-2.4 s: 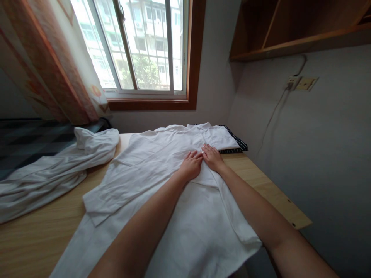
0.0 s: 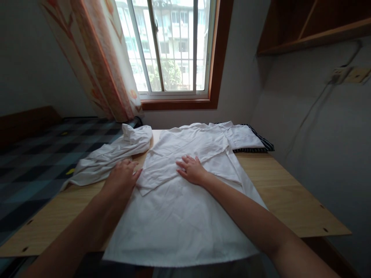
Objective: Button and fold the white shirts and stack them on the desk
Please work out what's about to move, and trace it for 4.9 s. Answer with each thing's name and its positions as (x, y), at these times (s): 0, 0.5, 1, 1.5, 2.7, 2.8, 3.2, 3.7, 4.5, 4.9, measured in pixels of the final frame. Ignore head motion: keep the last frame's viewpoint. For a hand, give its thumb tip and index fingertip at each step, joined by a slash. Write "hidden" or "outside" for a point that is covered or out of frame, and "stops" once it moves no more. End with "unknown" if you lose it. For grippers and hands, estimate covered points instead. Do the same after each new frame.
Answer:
left hand: (143, 169)/(141, 165) (148, 171)/(142, 168) (147, 162)/(148, 159) (162, 162)/(160, 160) (161, 173)/(161, 165) (155, 170)/(153, 163) (148, 173)/(139, 177) (147, 176)/(148, 170) (156, 179)/(156, 174) (146, 199)/(147, 194)
right hand: (177, 171)/(176, 163) (178, 170)/(177, 163) (164, 186)/(163, 169) (177, 170)/(170, 166) (168, 186)/(162, 184) (168, 186)/(162, 184) (166, 189)/(159, 180) (166, 188)/(159, 181) (167, 183)/(161, 181) (167, 183)/(161, 180)

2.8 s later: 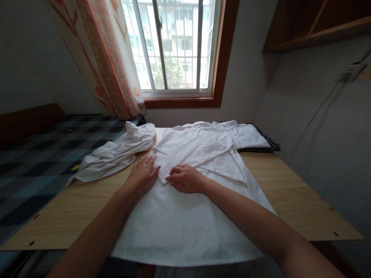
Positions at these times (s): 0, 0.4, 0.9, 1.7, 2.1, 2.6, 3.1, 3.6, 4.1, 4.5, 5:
left hand: (158, 168)/(157, 160) (152, 170)/(143, 175) (151, 174)/(152, 168) (160, 176)/(159, 172) (150, 196)/(150, 192) (139, 220)/(147, 209) (128, 248)/(137, 235) (125, 256)/(143, 238) (139, 255)/(143, 251) (151, 165)/(149, 175) (155, 159)/(152, 158)
right hand: (172, 184)/(166, 182) (170, 187)/(163, 178) (170, 186)/(163, 179) (171, 181)/(164, 179) (171, 181)/(165, 178) (171, 182)/(165, 178) (172, 182)/(164, 179) (171, 183)/(165, 179) (156, 187)/(160, 175) (157, 185)/(158, 176) (162, 182)/(162, 179)

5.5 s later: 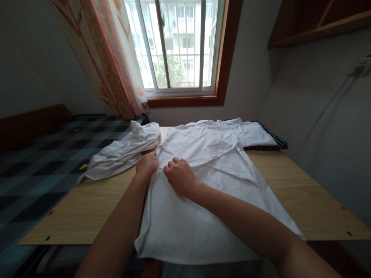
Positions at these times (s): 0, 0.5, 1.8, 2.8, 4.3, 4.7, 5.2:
left hand: (157, 158)/(157, 156) (158, 158)/(157, 156) (168, 160)/(170, 160) (174, 151)/(171, 144) (174, 151)/(171, 144) (172, 147)/(173, 143) (178, 152)/(173, 146)
right hand: (168, 172)/(166, 174) (170, 180)/(167, 180) (171, 170)/(169, 171) (167, 186)/(161, 189) unknown

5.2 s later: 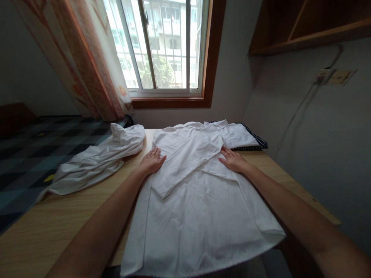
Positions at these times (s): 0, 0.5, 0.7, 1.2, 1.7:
left hand: (164, 156)/(160, 150) (163, 156)/(164, 154) (163, 156)/(164, 158) (167, 159)/(162, 162) (168, 158)/(169, 152)
right hand: (219, 158)/(220, 150) (222, 153)/(221, 151) (222, 148)/(220, 144) (222, 147)/(220, 142) (218, 146)/(216, 142)

